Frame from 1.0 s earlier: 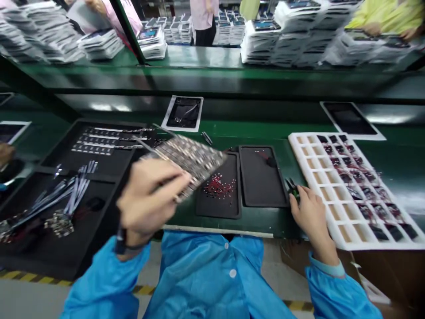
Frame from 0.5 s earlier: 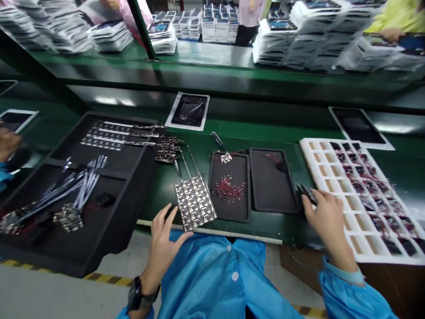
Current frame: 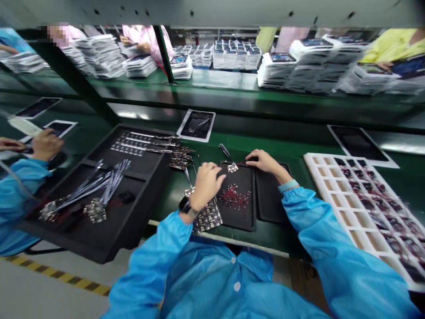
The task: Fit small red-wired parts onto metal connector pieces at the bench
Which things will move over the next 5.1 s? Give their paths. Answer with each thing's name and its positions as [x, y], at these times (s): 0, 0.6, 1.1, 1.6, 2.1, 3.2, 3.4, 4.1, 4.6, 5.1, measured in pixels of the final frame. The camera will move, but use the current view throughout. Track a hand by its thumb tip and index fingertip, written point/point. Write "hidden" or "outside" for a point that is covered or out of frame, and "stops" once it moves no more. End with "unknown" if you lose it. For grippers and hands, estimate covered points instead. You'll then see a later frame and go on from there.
circuit board panel with ribbon cables: [207, 213] [207, 213] [207, 213] [207, 213] [207, 213] [205, 206] [206, 205] [200, 174] [198, 177] [195, 179]
green-handled pliers: [321, 215] [336, 224] [336, 224] [336, 224] [336, 224] [335, 219] [335, 218] [227, 196] [221, 191] [220, 190]
small circuit board with ribbon cable: hidden [228, 163] [257, 136] [287, 142] [314, 148] stops
left hand: [224, 177]/[222, 174] [234, 161]/[232, 164] [280, 135]/[280, 137] unknown
right hand: [246, 162]/[245, 161] [246, 160]/[247, 162] [294, 182]/[288, 183] [306, 185]/[300, 187] [318, 194]/[318, 189] unknown

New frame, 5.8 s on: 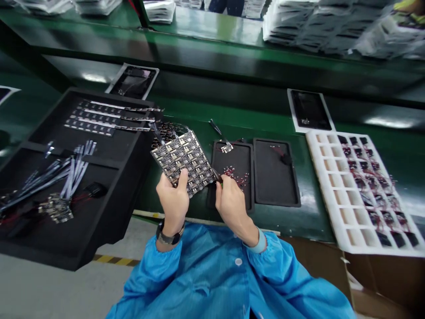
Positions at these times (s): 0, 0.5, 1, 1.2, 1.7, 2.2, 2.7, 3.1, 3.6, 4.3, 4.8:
circuit board panel with ribbon cables: [185, 164] [187, 164] [188, 168] [192, 169] [194, 174] [194, 176] [195, 183] [195, 183] [198, 185] hidden hidden
green-handled pliers: [219, 179] [220, 186] [219, 177] [218, 175] [219, 175] [218, 185] [216, 171] [216, 170] [216, 172] [353, 192] [424, 250]
left hand: [185, 169]/[180, 165] [185, 166]/[181, 159] [186, 171]/[181, 163] [190, 173]/[186, 167] [188, 167]/[188, 163] [188, 164]/[189, 162] [192, 172]/[191, 169] stops
right hand: [219, 183]/[218, 179] [221, 186]/[216, 190] [222, 180]/[219, 183] [221, 178]/[216, 177] [220, 180]/[217, 178] [220, 180]/[215, 183] [218, 173]/[213, 173] [218, 173]/[212, 172] [219, 175]/[214, 179] [359, 190]/[341, 185] outside

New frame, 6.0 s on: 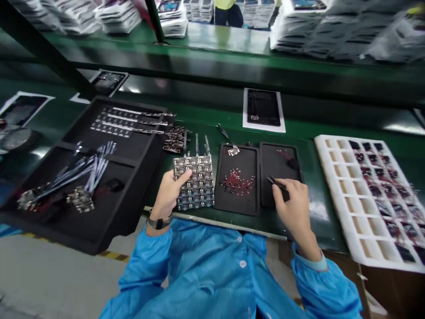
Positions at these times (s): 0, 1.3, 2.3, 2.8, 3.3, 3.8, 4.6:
circuit board panel with ribbon cables: [195, 183] [196, 182] [194, 177] [194, 176] [189, 174] [186, 174] [193, 185]
left hand: [193, 170]/[192, 170] [190, 164]/[192, 164] [191, 172]/[184, 167] [190, 166]/[191, 167] [185, 164]/[187, 165] [181, 164]/[183, 164] [185, 169]/[191, 174]
right hand: [274, 188]/[273, 183] [206, 170]/[204, 175] [202, 170]/[204, 171] [202, 163]/[202, 169] [203, 164]/[205, 173] [204, 175]/[209, 165] [206, 152]/[208, 165]

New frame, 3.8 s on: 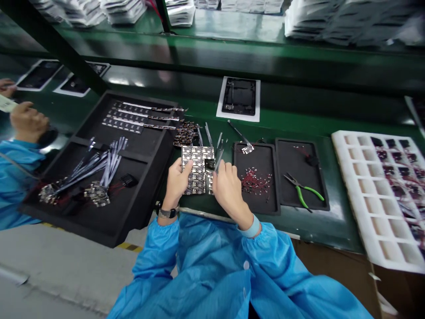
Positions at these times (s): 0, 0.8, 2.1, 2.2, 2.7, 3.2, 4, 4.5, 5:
circuit board panel with ribbon cables: [197, 170] [205, 182] [202, 176] [204, 176] [204, 176] [195, 170] [208, 185] [208, 185] [192, 181]
left hand: [193, 161]/[194, 160] [197, 165]/[202, 171] [192, 160]/[195, 164] [197, 160]/[197, 162] [195, 163]/[198, 161] [191, 158]/[192, 156] [203, 164]/[207, 171] [203, 163]/[208, 169] [188, 159]/[189, 173]
right hand: [216, 172]/[220, 162] [219, 149]/[221, 162] [214, 171]/[210, 184] [214, 171]/[212, 183] [211, 167]/[213, 179] [216, 167]/[214, 174] [217, 154]/[217, 167] [213, 155]/[213, 166] [211, 167]/[213, 172]

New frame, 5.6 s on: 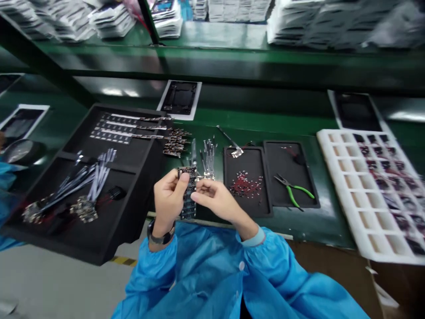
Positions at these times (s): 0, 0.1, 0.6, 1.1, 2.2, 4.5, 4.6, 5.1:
circuit board panel with ribbon cables: [187, 191] [188, 193] [186, 192] [184, 182] [159, 190] [169, 187] [170, 187] hidden
small circuit board with ribbon cable: [237, 152] [237, 152] [237, 152] [237, 152] [237, 152] [237, 152] [299, 123] [295, 111]
left hand: [188, 174]/[187, 185] [189, 176]/[187, 186] [185, 182]/[181, 174] [185, 189]/[180, 177] [159, 187]/[162, 183] [175, 184]/[173, 188] [174, 185]/[174, 191] unknown
right hand: [190, 195]/[195, 194] [191, 192]/[196, 188] [189, 186]/[196, 182] [186, 181]/[189, 181] [245, 176]/[242, 176] [308, 121]/[307, 117] [296, 128]/[291, 123] [286, 114]/[285, 113]

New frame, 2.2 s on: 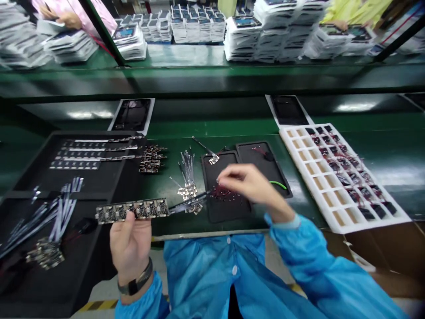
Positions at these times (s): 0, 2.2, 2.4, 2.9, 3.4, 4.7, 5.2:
circuit board panel with ribbon cables: [133, 211] [146, 206] [147, 205] hidden hidden [145, 176] [144, 179]
green-handled pliers: [277, 184] [277, 184] [277, 184] [277, 184] [277, 184] [262, 179] [249, 182]
small circuit board with ribbon cable: [214, 159] [214, 159] [260, 124] [252, 114] [260, 124] [222, 166] [222, 166]
left hand: [132, 208]/[136, 203] [151, 201]/[151, 206] [150, 202]/[153, 209] unknown
right hand: [217, 179]/[215, 180] [269, 120]/[268, 117] [261, 127]/[256, 124] [249, 117]/[248, 117] [256, 122]/[258, 122] [263, 185]/[268, 177] [247, 190]/[238, 188]

